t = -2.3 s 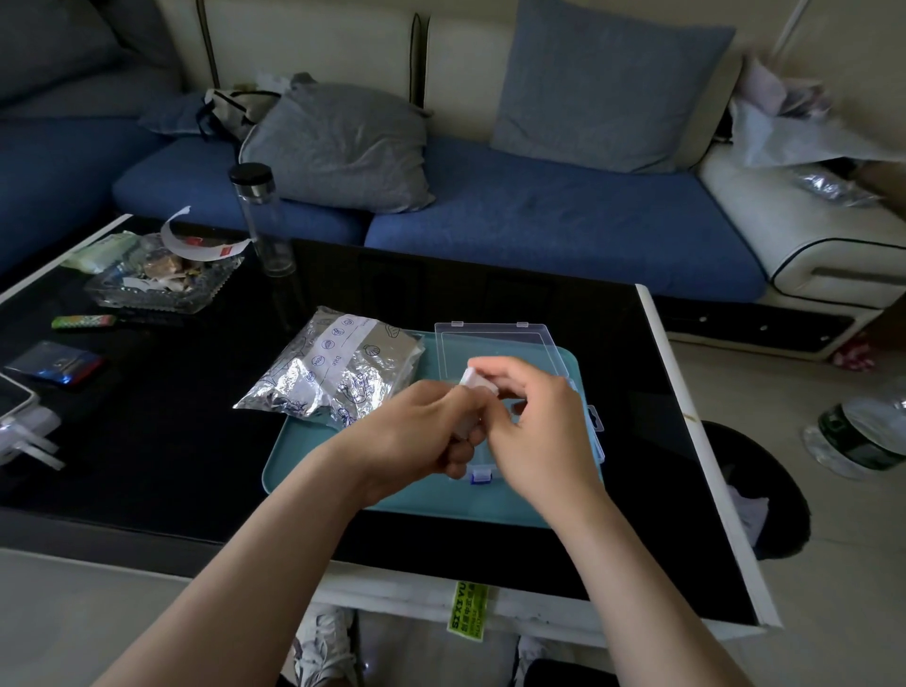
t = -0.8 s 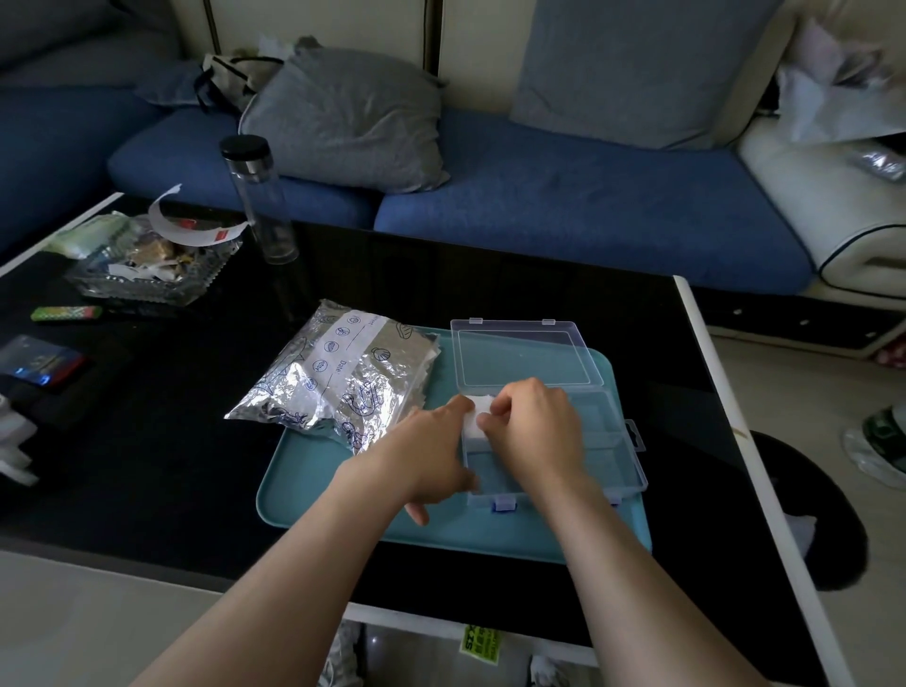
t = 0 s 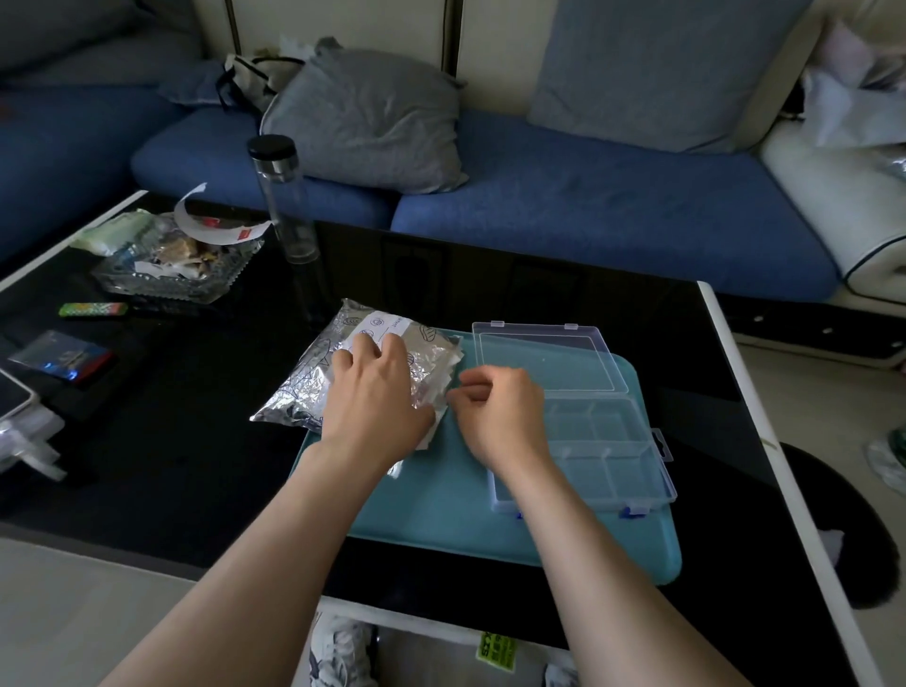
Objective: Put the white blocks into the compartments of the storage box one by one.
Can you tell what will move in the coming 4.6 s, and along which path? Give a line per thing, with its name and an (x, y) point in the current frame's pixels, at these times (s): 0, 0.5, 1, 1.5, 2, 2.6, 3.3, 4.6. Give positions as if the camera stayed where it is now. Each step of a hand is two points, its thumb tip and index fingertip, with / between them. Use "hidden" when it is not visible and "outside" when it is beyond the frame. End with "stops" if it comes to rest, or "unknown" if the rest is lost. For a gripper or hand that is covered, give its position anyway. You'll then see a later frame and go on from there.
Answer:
stack of white square pads: hidden (427, 410) (434, 425) (481, 402) (504, 360) (525, 354) (537, 386) (500, 341)
left hand: (431, 404)/(397, 364) (403, 398)/(400, 374) (424, 397)/(401, 370) (424, 394)/(448, 349) (503, 360)/(510, 349) (525, 351)/(518, 337) (515, 374)/(555, 364) (480, 338)/(497, 335)
right hand: (459, 394)/(454, 387) (416, 442)/(426, 440) (462, 426)/(462, 421) (509, 402)/(506, 411) (534, 355)/(527, 356) (644, 287)/(636, 269) (545, 342)/(546, 330) (511, 372)/(521, 378)

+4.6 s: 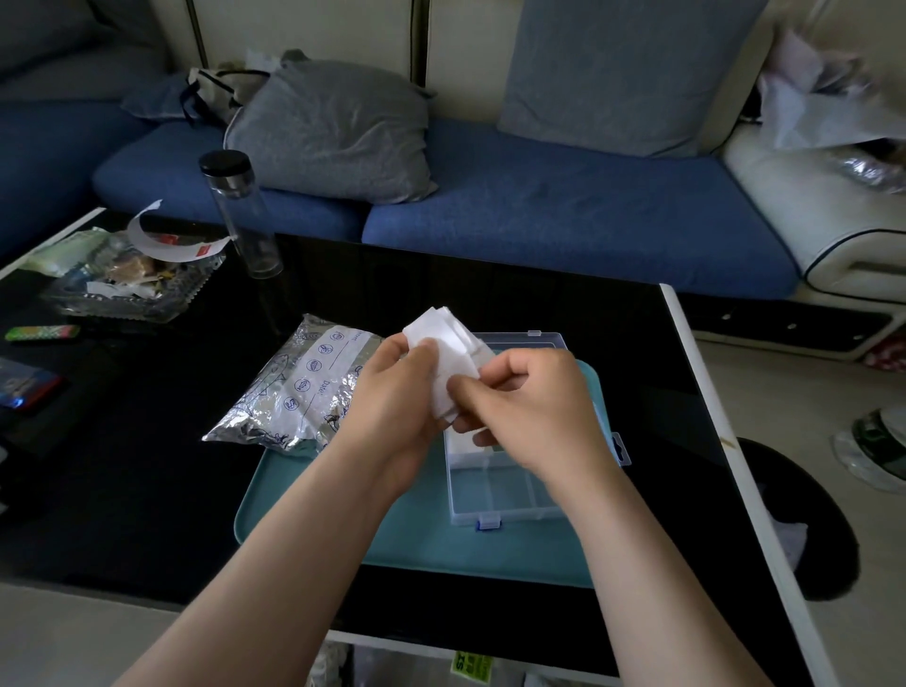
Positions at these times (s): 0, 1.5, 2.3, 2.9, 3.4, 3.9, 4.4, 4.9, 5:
stack of white square pads: (447, 354) (478, 385) (478, 373) (461, 361) (433, 354) (476, 374) (477, 371) (481, 380) (484, 380)
left hand: (429, 351)/(446, 347) (448, 392)/(482, 371) (470, 380)/(496, 360) (446, 352)/(469, 345) (419, 346)/(440, 338) (454, 357)/(486, 359) (448, 359)/(471, 357) (462, 354)/(496, 361) (463, 351)/(499, 361)
right hand: (457, 385)/(467, 391) (520, 333)/(527, 323) (477, 356)/(489, 347) (486, 352)/(481, 347) (541, 351)/(521, 332) (488, 360)/(480, 343) (480, 345)/(503, 328) (464, 351)/(500, 347) (468, 354)/(499, 348)

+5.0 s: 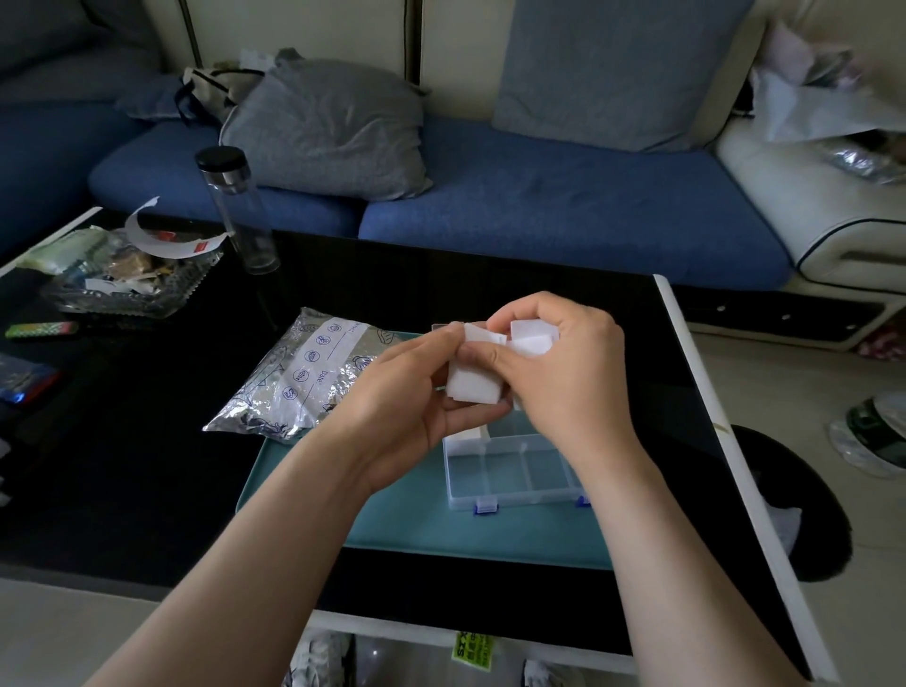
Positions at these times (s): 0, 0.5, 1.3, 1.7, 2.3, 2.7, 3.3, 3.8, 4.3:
stack of white square pads: (478, 364) (480, 359) (475, 361) (468, 362) (461, 357) (482, 349) (482, 357) (454, 358) (480, 361)
left hand: (458, 336)/(493, 346) (454, 329)/(498, 340) (449, 323)/(492, 340) (454, 319)/(484, 337) (451, 358)/(465, 346) (459, 346)/(469, 338) (461, 348)/(491, 338) (436, 347)/(461, 348) (479, 355)/(500, 364)
right hand: (462, 337)/(492, 332) (491, 347)/(499, 327) (497, 335)/(495, 318) (488, 336)/(485, 316) (530, 353)/(502, 307) (504, 342)/(508, 300) (477, 348)/(495, 331) (506, 327)/(526, 300) (453, 360)/(492, 330)

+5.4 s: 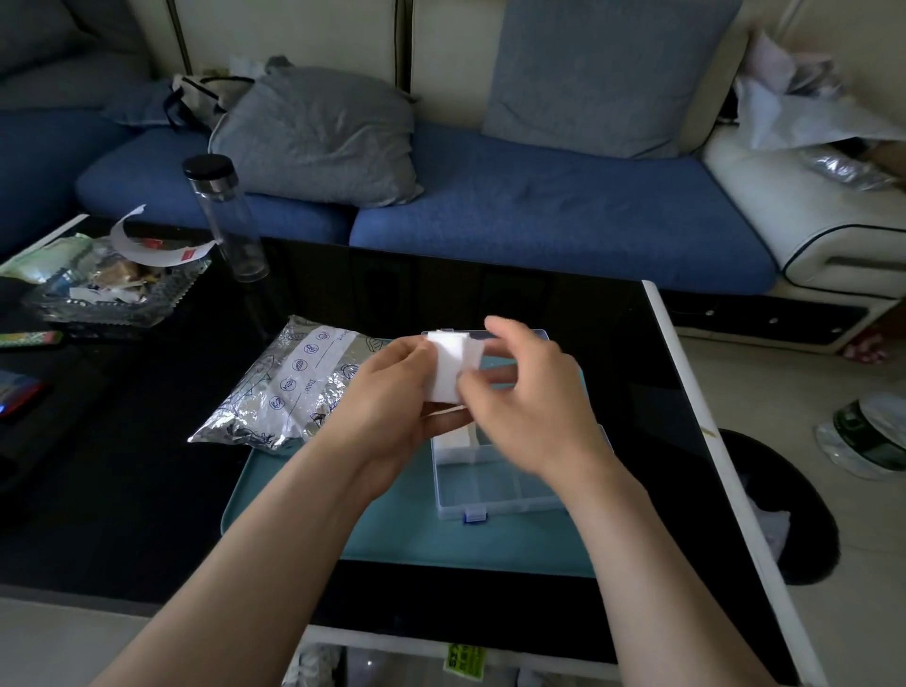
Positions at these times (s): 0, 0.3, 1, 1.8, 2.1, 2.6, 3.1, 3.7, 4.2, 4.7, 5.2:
stack of white square pads: (452, 365) (446, 360) (476, 368) (449, 414) (444, 419) (446, 424) (444, 428) stops
left hand: (429, 350)/(456, 352) (427, 344)/(453, 344) (451, 365)/(472, 353) (449, 456)/(426, 410) (448, 460)/(437, 401) (445, 441)/(441, 430) (423, 434)/(436, 442) (375, 376)/(400, 364) (366, 407)/(339, 389) (371, 405)/(349, 364) (362, 381)/(335, 358)
right hand: (460, 369)/(479, 315) (471, 347)/(462, 344) (484, 363)/(475, 349) (457, 405)/(459, 397) (454, 415)/(462, 414) (467, 427)/(450, 398) (466, 426)/(453, 418) (479, 393)/(457, 401) (403, 391)/(391, 395) (383, 401)/(375, 408) (396, 372)/(386, 370)

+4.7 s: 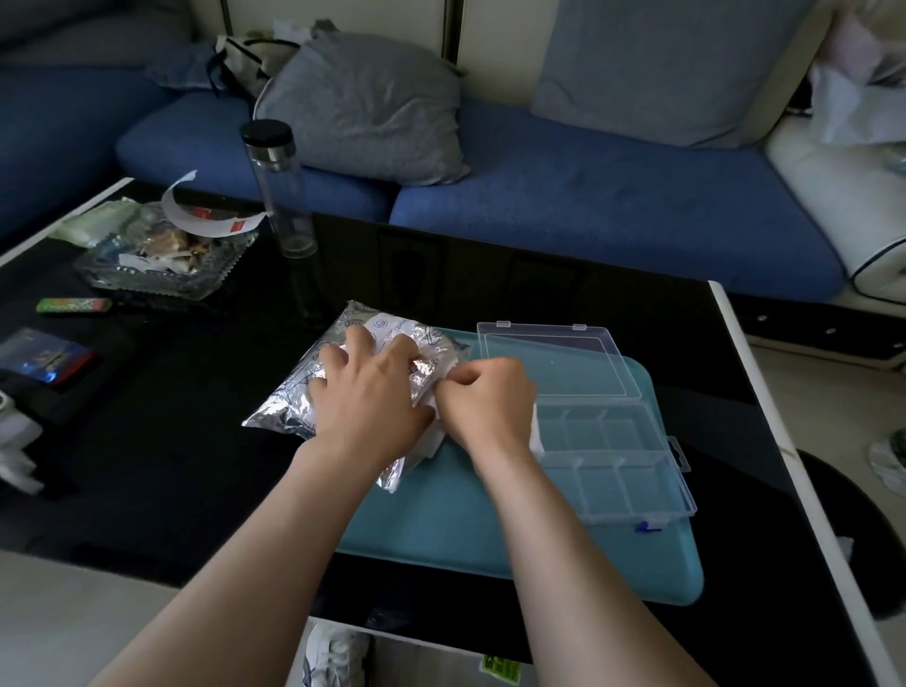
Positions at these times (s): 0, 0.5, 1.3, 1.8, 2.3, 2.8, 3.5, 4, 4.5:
loose bunch of white square pads: hidden (447, 367) (478, 373) (486, 349) (508, 358) (540, 355) (546, 403) (548, 380) (547, 386)
left hand: (437, 400)/(413, 355) (428, 374)/(399, 347) (470, 350)/(455, 364) (425, 331)/(433, 357) (469, 347)/(487, 340) (569, 335)/(550, 329) (547, 390)/(544, 362) (518, 383)/(533, 325) (525, 390)/(542, 333)
right hand: (452, 398)/(442, 405) (468, 368)/(459, 365) (511, 358)/(503, 353) (532, 341)/(512, 335) (555, 346)/(543, 362) (579, 336)/(564, 331) (634, 322)/(616, 310) (606, 340)/(615, 299) (569, 340)/(573, 342)

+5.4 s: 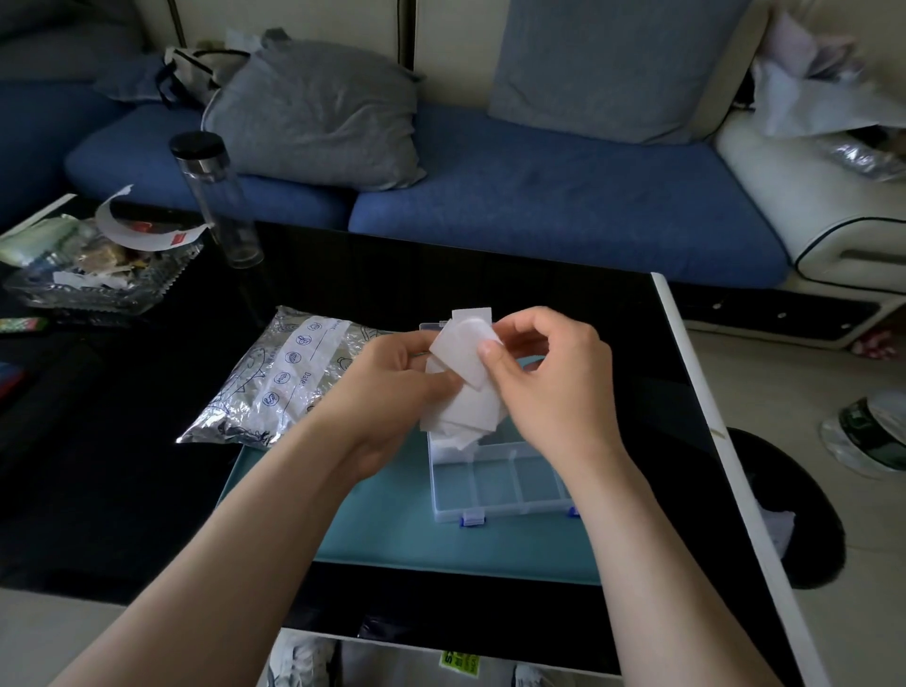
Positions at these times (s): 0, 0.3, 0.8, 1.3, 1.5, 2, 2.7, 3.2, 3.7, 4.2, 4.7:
loose bunch of white square pads: (464, 377) (469, 376) (462, 388) (462, 374) (473, 372) (477, 372) (462, 369) (461, 364) (441, 359) (464, 363) (458, 377)
left hand: (452, 390)/(467, 361) (447, 394)/(472, 364) (465, 370)/(484, 367) (444, 368)/(462, 350) (453, 372)/(466, 347) (453, 371)/(475, 345) (421, 354)/(454, 355) (461, 333)/(466, 348) (434, 322)/(442, 340) (461, 319)/(475, 351) (454, 348)/(459, 379)
right hand: (489, 342)/(493, 331) (504, 329)/(496, 316) (468, 366)/(475, 342) (526, 331)/(526, 307) (514, 334)/(513, 313) (491, 346)/(514, 309) (505, 330)/(505, 315) (485, 356)/(478, 331) (508, 323)/(512, 314) (488, 338)/(491, 335) (441, 394)/(454, 328)

